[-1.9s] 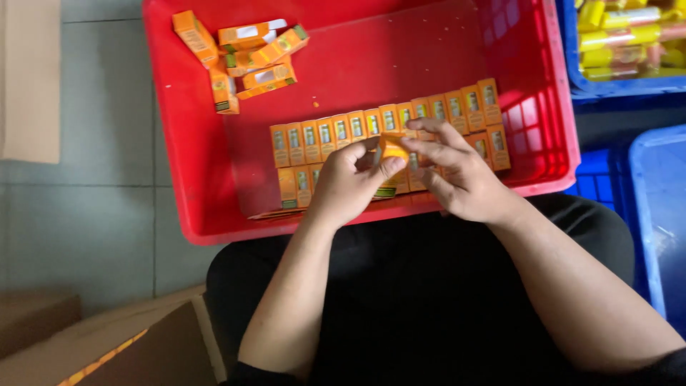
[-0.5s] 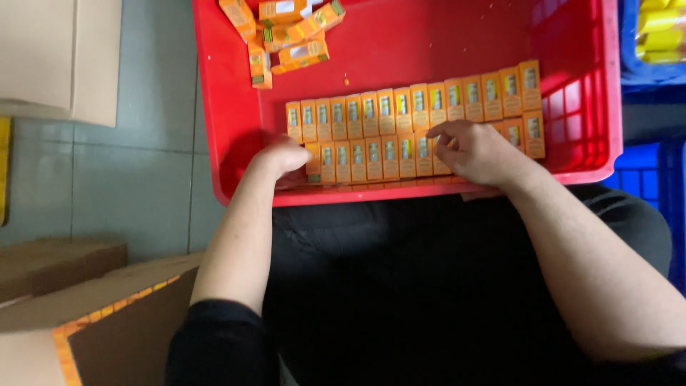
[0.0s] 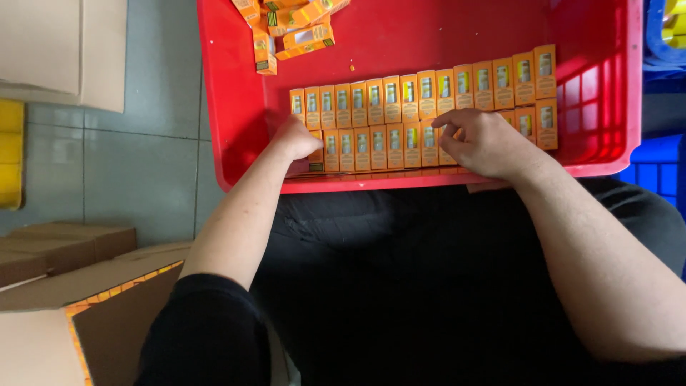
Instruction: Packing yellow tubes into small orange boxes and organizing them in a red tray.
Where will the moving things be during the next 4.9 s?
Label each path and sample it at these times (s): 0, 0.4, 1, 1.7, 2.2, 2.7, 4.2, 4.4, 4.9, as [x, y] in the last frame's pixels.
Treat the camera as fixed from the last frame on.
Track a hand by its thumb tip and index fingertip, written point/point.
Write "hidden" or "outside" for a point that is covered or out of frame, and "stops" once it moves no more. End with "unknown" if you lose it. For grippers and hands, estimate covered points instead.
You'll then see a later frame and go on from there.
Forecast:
small orange box: [308, 39] [308, 39] [308, 39] [308, 39] [308, 39] [320, 17] [488, 66] [503, 44] outside
small orange box: [319, 7] [319, 7] [319, 7] [319, 7] [319, 7] outside [325, 40] outside outside
left hand: [324, 148]/[301, 128] [309, 153]/[291, 133] [323, 151]/[300, 138] [298, 144]/[289, 137] [296, 44]/[277, 21] [327, 26]/outside [321, 38]/[299, 45] [356, 39]/[351, 2] outside
right hand: [451, 141]/[437, 128] [448, 142]/[438, 127] [449, 143]/[439, 128] [445, 142]/[434, 127] [443, 144]/[435, 129] [445, 135]/[438, 122] [472, 103]/[491, 65] [484, 88]/[499, 49] [685, 182]/outside

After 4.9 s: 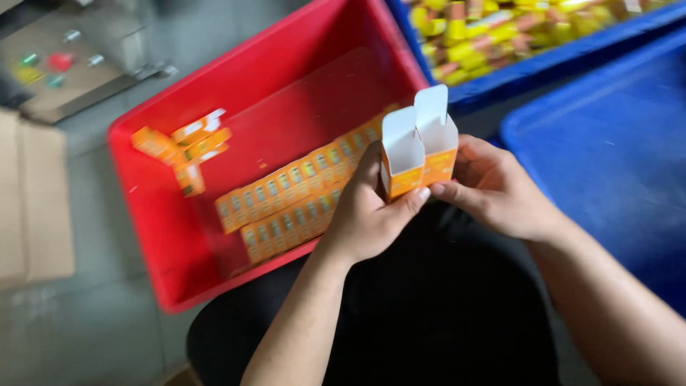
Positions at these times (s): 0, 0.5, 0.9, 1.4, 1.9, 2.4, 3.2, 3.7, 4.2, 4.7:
small orange box: [437, 148] [642, 154] [602, 161] [553, 173] [553, 173] [553, 173] [553, 173] hidden hidden hidden
small orange box: [402, 159] [668, 132] [675, 116] outside outside outside [571, 213] [451, 242] [278, 234] [274, 225]
yellow tube: hidden hidden hidden hidden hidden outside [616, 216] [462, 227] [304, 220] hidden
left hand: [433, 191]/[413, 140] [632, 174]/[628, 141] [644, 154]/[621, 132] outside outside [673, 161]/[674, 127] [526, 231]/[532, 195] [448, 251]/[443, 213] [315, 232]/[303, 205] [309, 231]/[309, 198]
right hand: [431, 192]/[422, 148] [638, 204]/[639, 157] [597, 199]/[601, 182] outside outside outside [651, 234]/[673, 238] [531, 225]/[526, 194] [306, 227]/[292, 207] [305, 222]/[298, 201]

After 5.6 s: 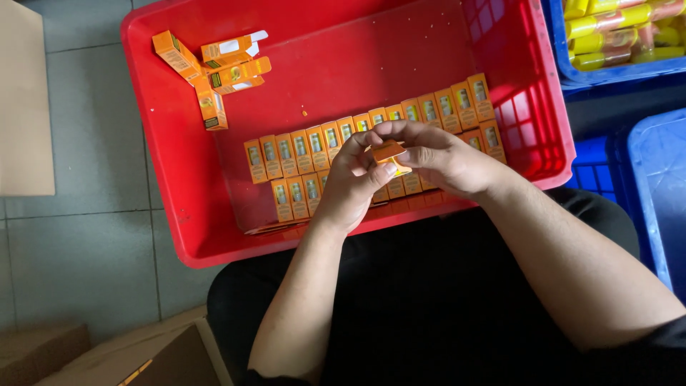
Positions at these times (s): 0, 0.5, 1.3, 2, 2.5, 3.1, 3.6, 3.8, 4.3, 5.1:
small orange box: [388, 159] [391, 164] [391, 165] [389, 157] [380, 152] [389, 160] [356, 163] [306, 152] [217, 165] [253, 196]
left hand: [394, 169]/[381, 149] [401, 181]/[391, 152] [397, 177]/[385, 154] [402, 175]/[389, 145] [389, 164]/[386, 138] [399, 172]/[385, 135] [361, 160]/[344, 138] [304, 148]/[284, 136] [225, 172]/[201, 165] [258, 197]/[243, 201]
right hand: [401, 158]/[375, 131] [399, 167]/[381, 135] [397, 166]/[386, 141] [396, 150]/[391, 130] [393, 175]/[384, 144] [402, 156]/[398, 154] [378, 171]/[360, 136] [391, 145]/[385, 102] [376, 165]/[367, 149] [371, 172]/[366, 156]

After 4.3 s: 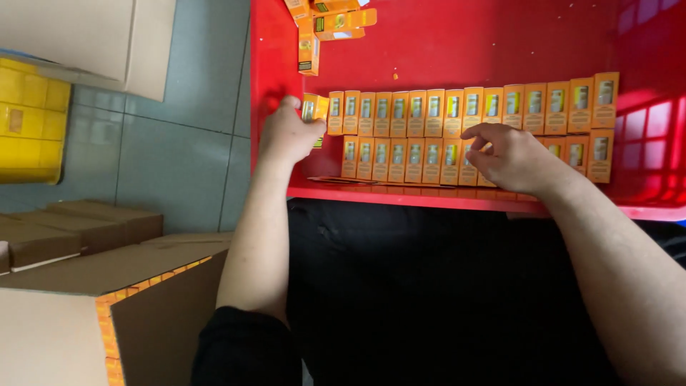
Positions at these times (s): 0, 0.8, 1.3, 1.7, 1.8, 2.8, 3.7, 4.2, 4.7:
small orange box: hidden hidden hidden hidden hidden hidden outside outside [582, 90]
small orange box: [314, 116] [333, 155] stops
small orange box: [308, 54] [308, 54] [308, 54] [308, 54] [309, 26] [408, 65] [579, 161] [544, 155] [480, 124]
left hand: [321, 124]/[300, 111] [339, 158]/[323, 157] [316, 135]/[311, 127] [316, 68]/[305, 48] [313, 57]/[302, 34] [392, 88]/[407, 69] [568, 193]/[577, 156] [546, 183]/[544, 145] [483, 150]/[474, 118]
right hand: [473, 159]/[467, 141] [466, 164]/[462, 148] [463, 163]/[461, 147] [465, 159]/[459, 142] [465, 158]/[459, 143] [469, 143]/[476, 99] outside outside [596, 120]/[628, 70]

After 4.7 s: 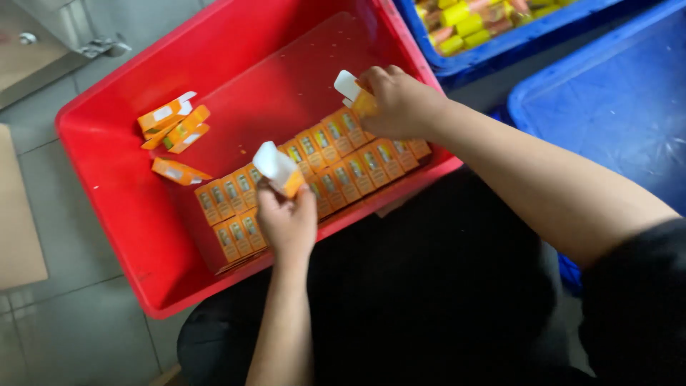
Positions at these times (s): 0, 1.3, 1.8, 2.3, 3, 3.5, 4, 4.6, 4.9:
small orange box: [361, 100] [339, 75] stops
small orange box: [283, 175] [369, 115] [241, 199] [262, 197] [262, 193] [266, 197] [254, 205] [280, 203] [292, 204]
yellow tube: hidden outside [342, 117] [336, 141] [314, 164] [317, 195] hidden hidden hidden
left hand: [302, 190]/[281, 171] [373, 154]/[351, 133] [297, 193]/[276, 175] [309, 188]/[291, 167] [311, 191]/[290, 167] [320, 208]/[293, 166] [299, 217]/[291, 156] [296, 207]/[292, 179] [290, 214]/[293, 185]
right hand: [373, 120]/[371, 76] outside [359, 119]/[353, 77] [329, 146]/[352, 113] [346, 118]/[338, 127] [320, 186]/[301, 157] [298, 225]/[288, 174] [301, 213]/[293, 186] [301, 221]/[294, 190]

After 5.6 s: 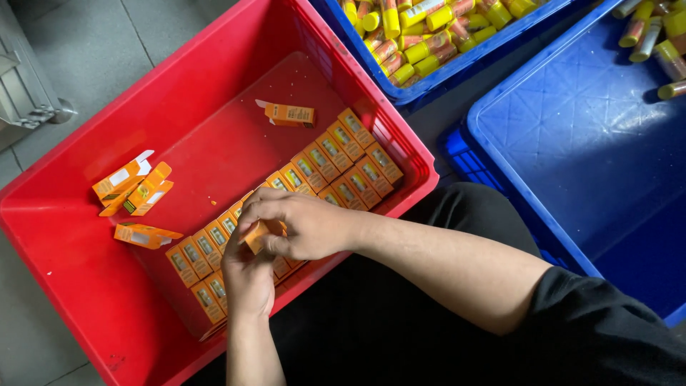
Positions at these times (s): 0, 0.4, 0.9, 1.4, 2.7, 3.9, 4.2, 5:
small orange box: [263, 235] [254, 228] [263, 237] [252, 227] [129, 286] [160, 279] stops
small orange box: [143, 236] [143, 236] [143, 236] [143, 236] [143, 236] [143, 236] [124, 216] [218, 224]
left hand: [275, 238]/[264, 212] [265, 247]/[265, 231] [270, 238]/[272, 227] [268, 237]/[258, 221] [140, 286]/[132, 302] [127, 242]/[126, 225] [141, 228]/[119, 225] [234, 232]/[225, 230]
right hand: [273, 242]/[245, 230] [251, 250]/[247, 234] [256, 233]/[252, 229] [257, 230]/[243, 227] [277, 240]/[263, 221] [270, 236]/[266, 218] [269, 231]/[266, 212] [266, 212]/[257, 199]

